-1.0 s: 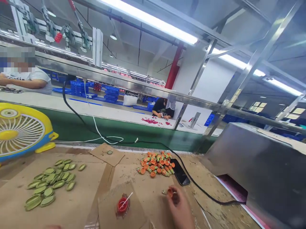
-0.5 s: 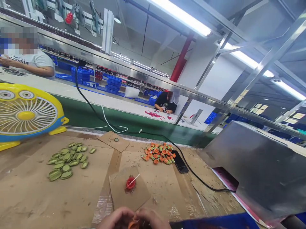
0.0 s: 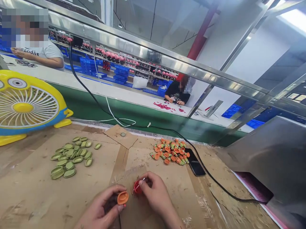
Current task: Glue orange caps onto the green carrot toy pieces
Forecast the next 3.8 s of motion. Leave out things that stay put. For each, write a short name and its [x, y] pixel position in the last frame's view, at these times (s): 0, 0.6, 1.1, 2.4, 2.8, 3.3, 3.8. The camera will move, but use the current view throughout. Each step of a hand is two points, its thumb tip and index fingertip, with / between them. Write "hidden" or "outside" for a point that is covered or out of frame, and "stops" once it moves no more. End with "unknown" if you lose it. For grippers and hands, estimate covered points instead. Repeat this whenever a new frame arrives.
orange and green carrot toy piece: [122, 198] [127, 199] [126, 199] [126, 194] [125, 193] [124, 192] [121, 185]
white cotton swab: [140, 184] [146, 187] [137, 200] [144, 187] [146, 186] [138, 189] [143, 186]
left hand: [122, 203]/[124, 192] [127, 199]/[128, 195] [126, 195]/[130, 194] [123, 196]/[127, 186] [123, 194]/[127, 186] [124, 192]/[125, 186] [123, 185]/[123, 179]
right hand: [139, 183]/[138, 183] [146, 184]/[142, 186] [143, 191]/[137, 197] [147, 183]/[142, 189] [150, 181]/[145, 188] [143, 183]/[137, 189] [146, 181]/[142, 188]

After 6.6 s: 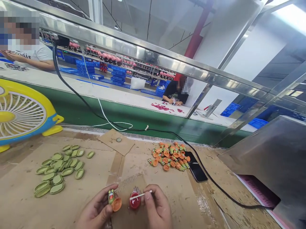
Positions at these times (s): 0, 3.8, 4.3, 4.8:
orange and green carrot toy piece: [115, 201] hidden hidden outside
right hand: [147, 191]/[141, 196] [170, 226]/[173, 211] [169, 210]/[166, 206] [165, 217]/[160, 216]

